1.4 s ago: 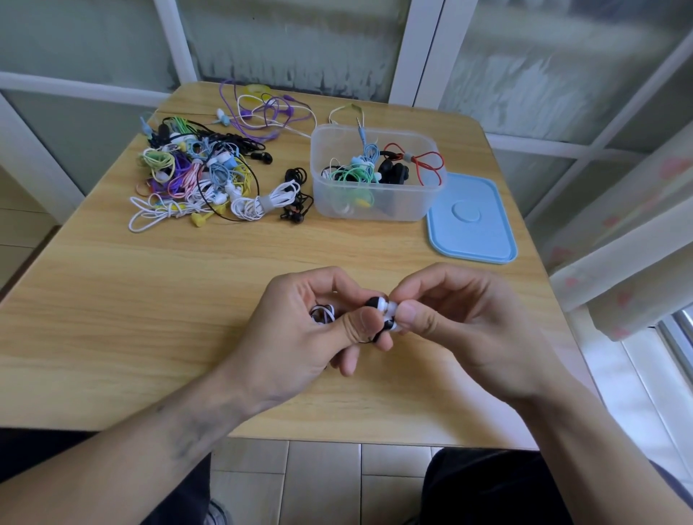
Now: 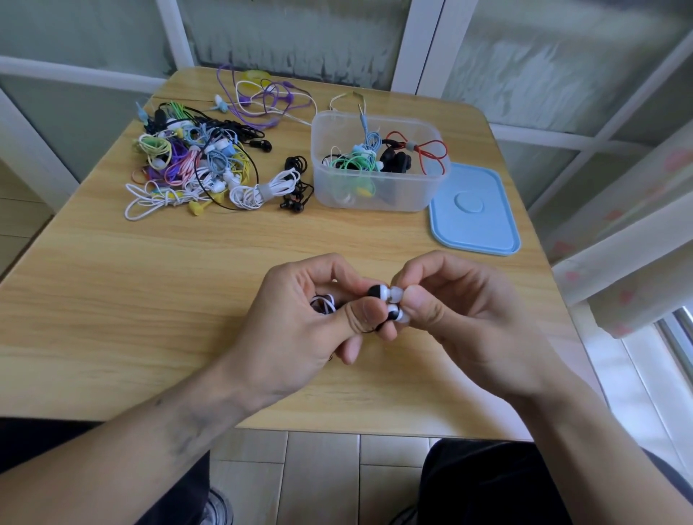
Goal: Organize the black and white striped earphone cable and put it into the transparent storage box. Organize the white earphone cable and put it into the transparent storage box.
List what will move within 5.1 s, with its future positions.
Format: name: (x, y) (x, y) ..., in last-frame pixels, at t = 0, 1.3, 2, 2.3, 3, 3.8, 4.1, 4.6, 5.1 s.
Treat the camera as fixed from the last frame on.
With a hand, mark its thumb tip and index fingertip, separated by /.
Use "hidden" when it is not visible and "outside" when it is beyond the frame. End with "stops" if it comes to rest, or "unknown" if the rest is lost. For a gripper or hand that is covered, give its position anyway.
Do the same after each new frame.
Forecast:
black and white striped earphones: (349, 306) (347, 316) (345, 319) (346, 315) (347, 299) (340, 293) (337, 307) (348, 237) (379, 122)
translucent white ear tip: (396, 294) (392, 313) (391, 324) (388, 313) (398, 291) (387, 280) (391, 265) (381, 181) (392, 108)
left hand: (392, 305)/(384, 305) (393, 327)/(377, 320) (398, 340)/(375, 333) (395, 322)/(373, 322) (406, 308)/(379, 302) (393, 293)/(369, 287) (383, 283)/(381, 269) (378, 192)/(386, 188) (392, 114)/(387, 103)
right hand: (405, 286)/(396, 290) (400, 301)/(388, 304) (398, 321)/(396, 328) (393, 315)/(393, 311) (406, 299)/(397, 288) (394, 284)/(387, 276) (395, 275)/(392, 262) (463, 219)/(465, 220) (442, 220)/(445, 224)

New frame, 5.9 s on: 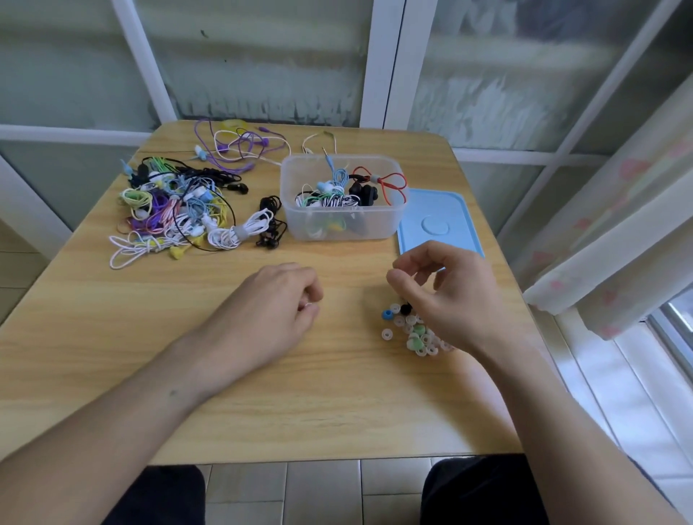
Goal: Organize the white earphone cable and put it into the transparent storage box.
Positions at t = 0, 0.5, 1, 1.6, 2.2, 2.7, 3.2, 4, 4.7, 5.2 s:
white earphones: (240, 231) (247, 213) (254, 194) (314, 278) (323, 302) (325, 305) (346, 317) (348, 321) stops
translucent white ear tip: hidden hidden hidden hidden hidden (458, 319) (458, 319) (397, 318) (386, 320) (386, 335)
left hand: (319, 303)/(321, 298) (273, 240)/(274, 231) (256, 208)/(254, 199) (342, 304)/(333, 278) (376, 336)/(364, 307) (358, 323)/(356, 299) (381, 334)/(384, 325) (386, 334)/(381, 314) (375, 332)/(376, 324) (376, 339)/(375, 331)
right hand: (393, 273)/(397, 274) (411, 284)/(413, 287) (413, 272)/(414, 278) (353, 306)/(354, 289) (378, 317)/(369, 300) (462, 328)/(463, 318) (472, 313)/(463, 315) (393, 332)/(398, 308) (385, 338)/(398, 322) (392, 340)/(382, 326)

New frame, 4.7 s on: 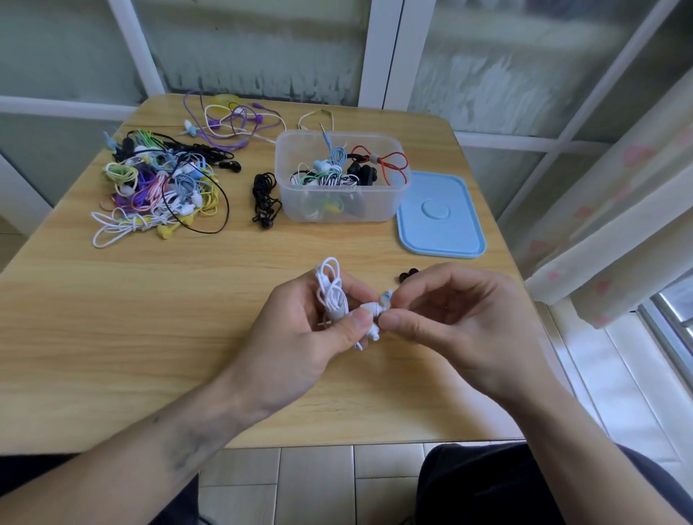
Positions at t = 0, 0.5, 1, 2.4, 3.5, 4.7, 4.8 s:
white earphones: (341, 302) (342, 307) (337, 298) (347, 336) (323, 293) (335, 310) (333, 309)
translucent white ear tip: (387, 303) (385, 319) (384, 306) (387, 346) (372, 294) (371, 302) (370, 301)
left hand: (374, 315)/(375, 308) (376, 323)/(374, 314) (370, 310)/(371, 300) (386, 351)/(398, 356) (368, 291)/(372, 296) (378, 313)/(373, 291) (375, 313)/(373, 292)
right hand: (385, 321)/(399, 306) (392, 324)/(381, 309) (392, 313)/(382, 301) (390, 348)/(390, 330) (378, 299)/(367, 286) (479, 329)/(467, 315) (479, 320)/(473, 309)

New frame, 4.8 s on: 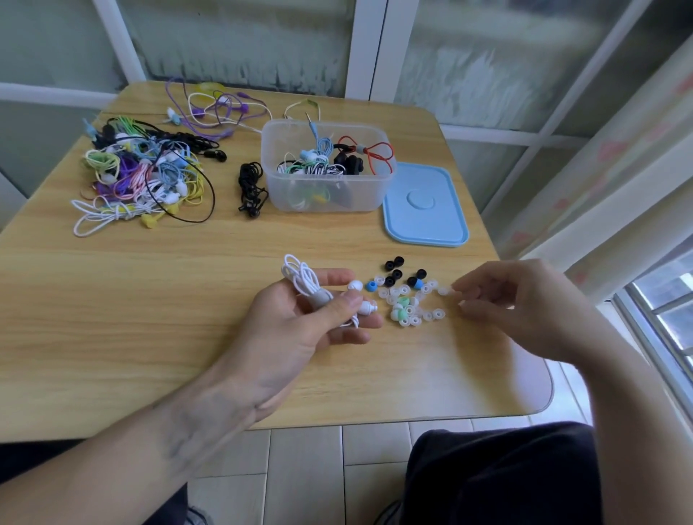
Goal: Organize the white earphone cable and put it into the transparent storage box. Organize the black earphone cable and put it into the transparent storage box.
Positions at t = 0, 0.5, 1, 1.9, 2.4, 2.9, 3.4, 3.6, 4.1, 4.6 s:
white earphones: (319, 294) (308, 283) (310, 283) (301, 284) (293, 292) (292, 280) (284, 275) (284, 270) (282, 98) (308, 155)
translucent white ear tip: (356, 286) (348, 270) (350, 268) (343, 273) (334, 280) (334, 268) (322, 259) (323, 251) hidden hidden
translucent white ear tip: (457, 297) (381, 294) (374, 297) (357, 308) (346, 314) (347, 301) (343, 285) (343, 278) hidden hidden
left hand: (361, 297)/(359, 278) (355, 286)/(345, 266) (353, 286)/(347, 265) (344, 286)/(340, 271) (337, 288)/(332, 277) (340, 275)/(327, 264) (325, 270)/(318, 254) (328, 262)/(320, 245) (310, 120)/(305, 109) (226, 138)/(232, 111)
right hand: (462, 305)/(456, 294) (387, 308)/(383, 290) (377, 313)/(380, 290) (365, 310)/(361, 301) (349, 319)/(352, 308) (352, 317)/(334, 304) (346, 294)/(342, 299) (348, 286)/(339, 290) (404, 234)/(392, 252) (382, 245)/(375, 262)

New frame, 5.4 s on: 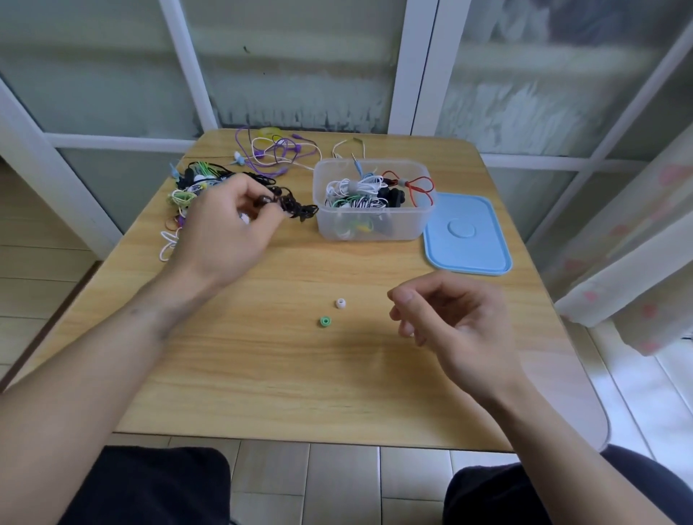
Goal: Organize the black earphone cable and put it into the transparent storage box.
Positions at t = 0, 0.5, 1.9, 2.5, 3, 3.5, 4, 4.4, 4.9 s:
black earphones: (286, 202) (341, 321) (351, 321) (355, 346) (350, 349) (348, 360) (346, 351) (347, 349) (343, 358)
black ear tip: hidden hidden (438, 286) (405, 302) (392, 320) (393, 324) (395, 317) (397, 325) (394, 336)
left hand: (283, 205)/(279, 206) (370, 294)/(376, 306) (374, 306)/(379, 294) (386, 327)/(387, 318) (395, 340)/(378, 328) (393, 336)/(379, 328) (392, 332)/(381, 320) (398, 340)/(384, 328) (395, 352)/(381, 342)
right hand: (396, 292)/(394, 308) (384, 302)/(380, 277) (442, 281)/(434, 282) (410, 318)/(405, 300) (405, 325)/(393, 311) (407, 327)/(403, 321) (406, 325)/(403, 311) (408, 325)/(406, 312) (403, 335)/(403, 324)

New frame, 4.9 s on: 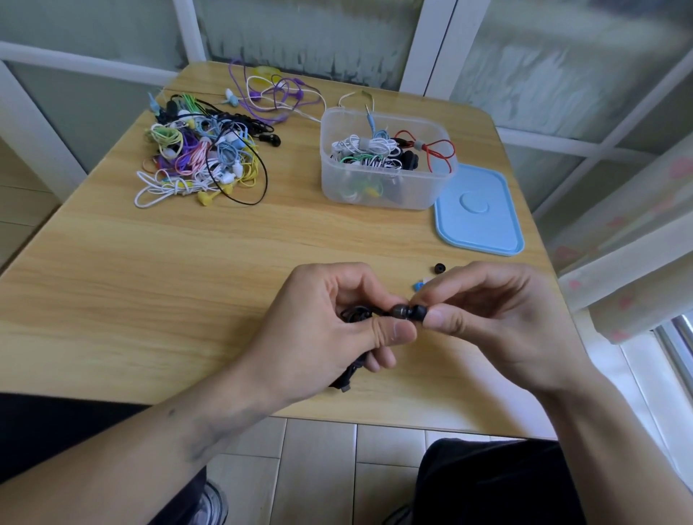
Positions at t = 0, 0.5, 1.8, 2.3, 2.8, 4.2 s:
black earphones: (357, 333) (353, 367) (347, 348) (352, 336) (359, 320) (358, 304)
black ear tip: (418, 313) (412, 346) (399, 303) (397, 293) (383, 275) (393, 273)
black ear tip: (440, 267) (440, 267) (440, 267) (440, 267) (441, 269) (417, 271)
left hand: (416, 331)/(399, 318) (412, 367)/(391, 354) (406, 325)/(391, 321) (404, 308)/(387, 304) (389, 306)/(389, 281) (400, 294)/(393, 274)
right hand: (429, 313)/(425, 301) (420, 348)/(418, 331) (407, 306)/(398, 291) (462, 253)/(452, 236) (445, 261)/(440, 266) (429, 280)/(404, 266)

